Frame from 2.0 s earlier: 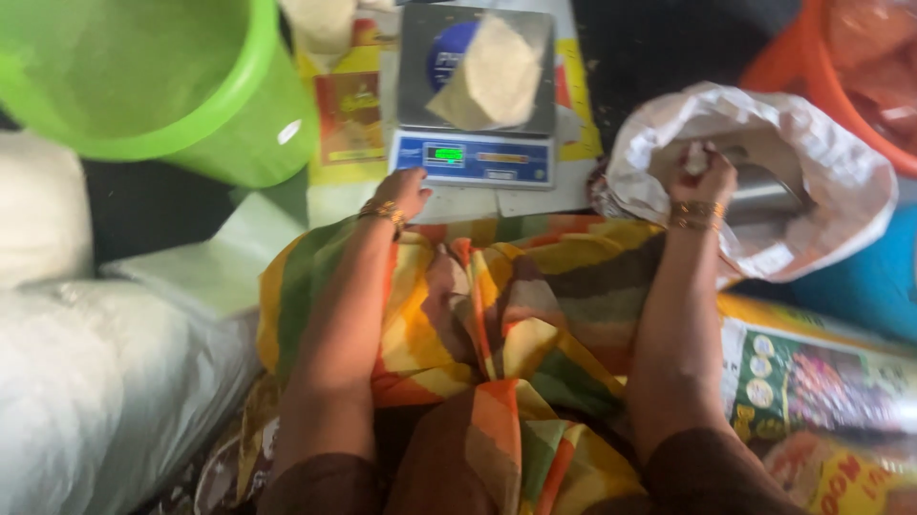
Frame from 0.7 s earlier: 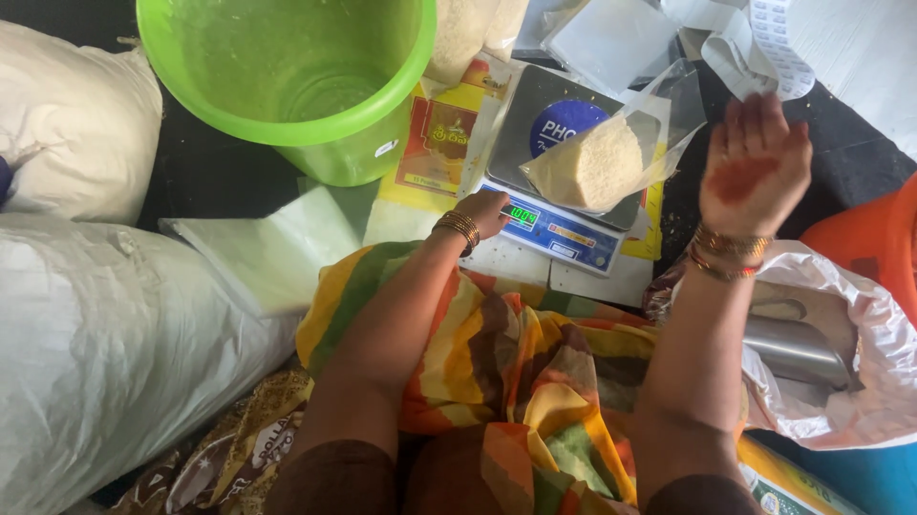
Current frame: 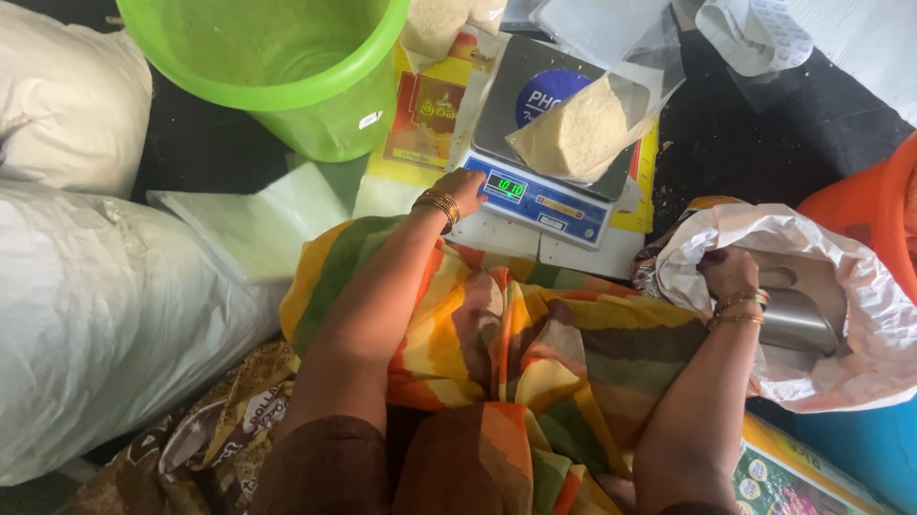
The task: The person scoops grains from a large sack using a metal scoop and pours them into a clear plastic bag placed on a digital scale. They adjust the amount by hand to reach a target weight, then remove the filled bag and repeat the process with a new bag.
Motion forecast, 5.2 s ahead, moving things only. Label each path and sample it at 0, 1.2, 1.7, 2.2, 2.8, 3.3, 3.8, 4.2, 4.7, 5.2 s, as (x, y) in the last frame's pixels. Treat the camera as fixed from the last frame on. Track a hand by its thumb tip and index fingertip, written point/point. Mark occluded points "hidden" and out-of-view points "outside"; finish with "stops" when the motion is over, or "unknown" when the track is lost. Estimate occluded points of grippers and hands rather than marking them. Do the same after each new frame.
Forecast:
left hand: (484, 199)/(480, 187) (489, 199)/(483, 186) (494, 195)/(490, 184) (497, 196)/(490, 188) (493, 196)/(488, 182) (495, 195)/(489, 184) (500, 195)/(493, 187) (501, 196)/(494, 188) (493, 197)/(489, 184) (518, 195)/(527, 164)
right hand: (698, 261)/(703, 253) (732, 266)/(740, 256) (705, 106)/(710, 94) (745, 173)/(741, 168) (697, 257)/(697, 252) (760, 247)/(764, 239) (715, 91)/(699, 76) (729, 108)/(716, 97) (790, 218)/(797, 205) (646, 198)/(660, 185)

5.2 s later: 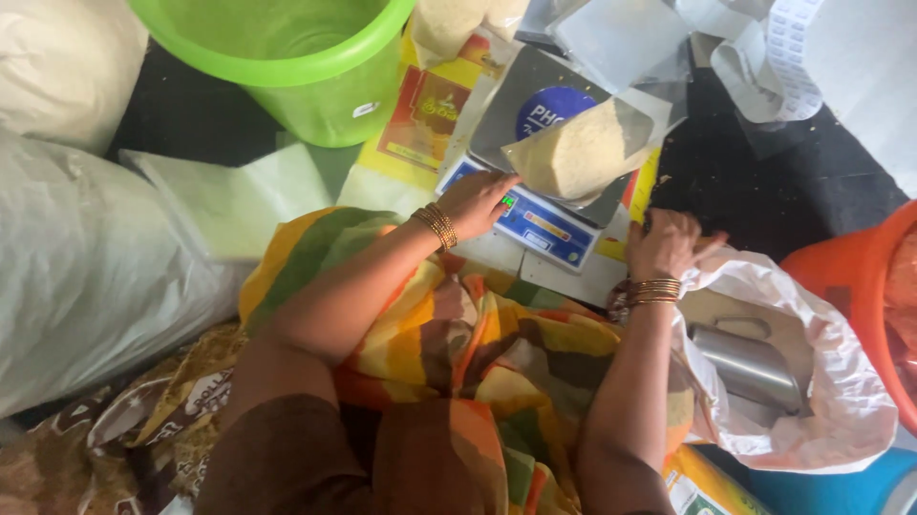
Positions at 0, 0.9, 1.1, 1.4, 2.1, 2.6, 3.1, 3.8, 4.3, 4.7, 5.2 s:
clear plastic bag for grains: (585, 149) (598, 157) (598, 150) (552, 148) (488, 39) (469, 42) stops
clear plastic bag for grains: hidden hidden hidden hidden hidden hidden hidden hidden (410, 143) (499, 136) (550, 175)
left hand: (506, 204)/(520, 174) (588, 134)/(584, 134) (582, 125)/(581, 121) (575, 80)/(580, 79) (469, 44)/(470, 10) (463, 91)/(455, 81) (437, 198)/(429, 187) (439, 209)/(432, 193) (437, 183)/(434, 177) (533, 186)/(518, 190) (553, 263)/(541, 245)
right hand: (633, 227)/(649, 217) (601, 235)/(605, 220) (602, 233)/(606, 218) (601, 232)/(605, 215) (601, 231)/(606, 213) (597, 237)/(601, 217) (591, 247)/(596, 231) (585, 247)/(588, 231) (583, 248)/(586, 231) (574, 231)/(567, 219) (586, 215)/(582, 210)

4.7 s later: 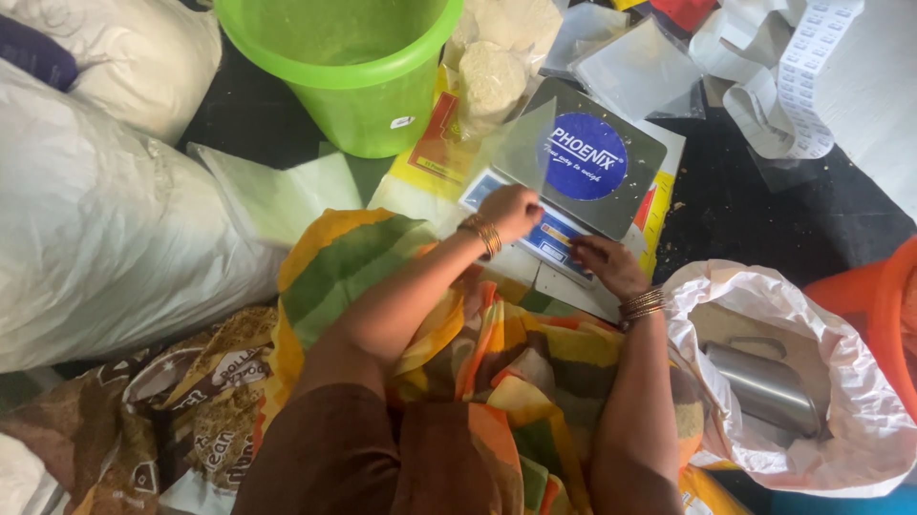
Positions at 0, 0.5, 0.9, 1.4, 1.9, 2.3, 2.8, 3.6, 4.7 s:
clear plastic bag for grains: (513, 164) (558, 200) (631, 213) (656, 206) (604, 234) (565, 194) (561, 198) (568, 216) (520, 260)
left hand: (542, 210)/(529, 213) (559, 278)/(548, 263) (562, 231)/(547, 191) (550, 182)/(559, 203) (570, 216)/(556, 219) (572, 233)/(560, 226) (583, 261)/(566, 246) (541, 216)/(549, 204) (520, 288)/(526, 280)
right hand: (578, 250)/(572, 241) (591, 239)/(587, 235) (663, 227)/(662, 231) (726, 220)/(716, 248) (642, 251)/(653, 254) (583, 232)/(581, 221) (591, 235)/(584, 227) (587, 219)/(586, 204) (521, 317)/(519, 307)

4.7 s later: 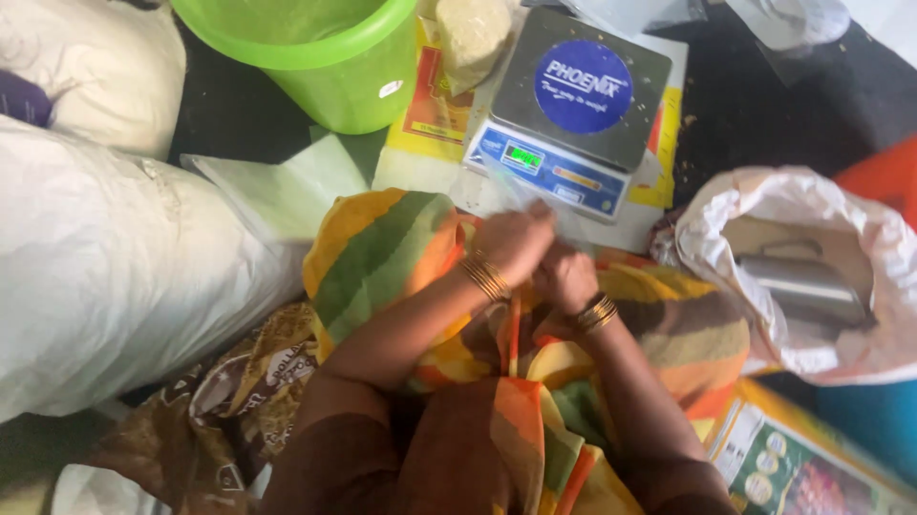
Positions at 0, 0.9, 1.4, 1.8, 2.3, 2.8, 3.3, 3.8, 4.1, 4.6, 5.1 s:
clear plastic bag for grains: (533, 207) (525, 236) (553, 206) (561, 192) (556, 201) (557, 200) (556, 198) (556, 201) (552, 202) (553, 205) (548, 208)
steel mug scoop: (802, 289) (806, 321) (778, 301) (807, 269) (744, 255) (752, 272) (748, 266) (744, 267) (742, 263) (747, 267) (734, 254)
left hand: (539, 236)/(543, 226) (480, 230)/(490, 190) (502, 202)/(513, 150) (524, 179)/(551, 134) (521, 186)/(543, 151) (518, 182)/(541, 148) (522, 185)/(543, 150) (521, 188)/(541, 154) stops
right hand: (543, 265)/(539, 255) (758, 270)/(800, 253) (774, 247)/(807, 256) (838, 234)/(800, 236) (792, 241)/(752, 235) (803, 244)/(795, 254) (805, 229)/(794, 244) (773, 228)/(771, 255) (787, 230)/(804, 230) (775, 236)/(775, 256) (766, 231)/(753, 224)

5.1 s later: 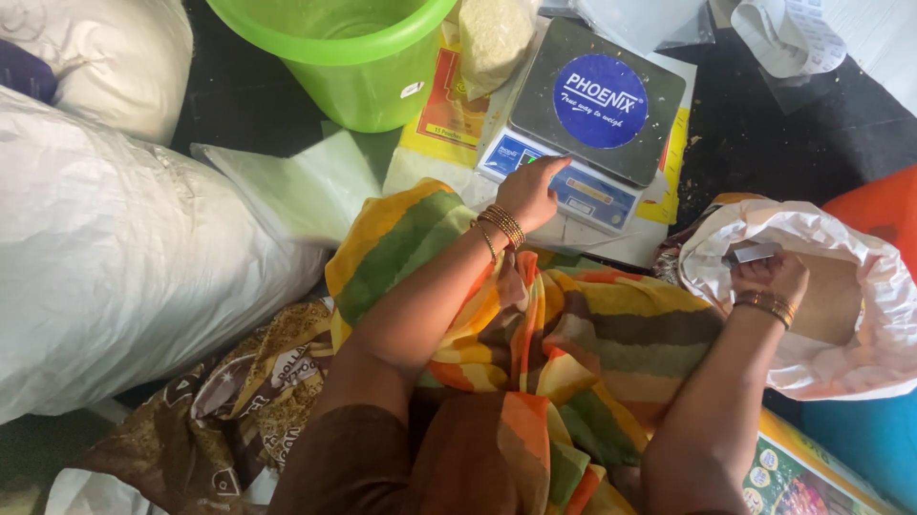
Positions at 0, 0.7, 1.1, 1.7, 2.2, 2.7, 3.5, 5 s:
clear plastic bag for grains: (576, 212) (575, 212) (569, 207) (558, 206) (563, 209) (527, 221) (546, 216) (565, 222)
steel mug scoop: (748, 265) (750, 277) (768, 275) (797, 252) (627, 246) (634, 218) (795, 272) (800, 286)
left hand: (549, 191)/(568, 158) (543, 192)/(564, 161) (541, 185)/(559, 147) (531, 186)/(561, 148) (542, 191)/(571, 156) (590, 234)/(605, 179) (548, 187)/(559, 151) (561, 196)/(577, 165)
right hand: (780, 245)/(767, 237) (793, 272)/(788, 260) (834, 304)/(815, 288) (872, 296)/(845, 303) (681, 247)/(681, 265) (586, 234)/(610, 220) (801, 281)/(835, 281) (880, 311)/(860, 319)

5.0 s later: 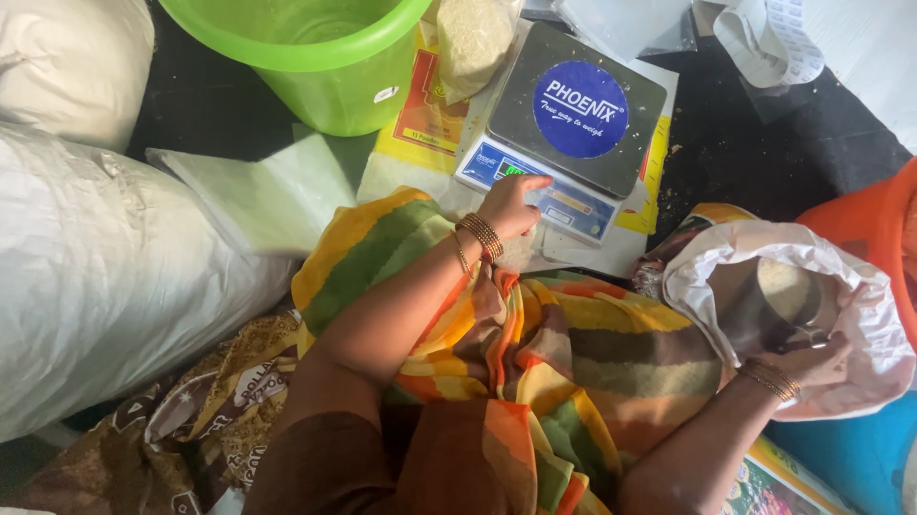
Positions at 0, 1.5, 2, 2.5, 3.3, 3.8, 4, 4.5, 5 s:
clear plastic bag for grains: (537, 236) (530, 241) (541, 233) (522, 234) (525, 233) (601, 150) (628, 112) (625, 111) (620, 117)
steel mug scoop: (771, 305) (632, 245) (651, 219) (787, 294) (746, 310) stops
left hand: (533, 209)/(551, 178) (524, 215)/(549, 177) (522, 214)/(547, 178) (519, 214)/(545, 178) (514, 214)/(538, 180) (585, 108)/(602, 73) (612, 81)/(633, 40) (577, 119)/(599, 56) (593, 126)/(595, 81)
right hand: (848, 330)/(829, 338) (635, 237)/(660, 242) (597, 239)/(631, 249) (821, 307)/(834, 319) (559, 250)/(561, 248) (683, 142)/(680, 155) (704, 129)/(702, 131) (703, 123)/(699, 117) (648, 139)/(664, 116)

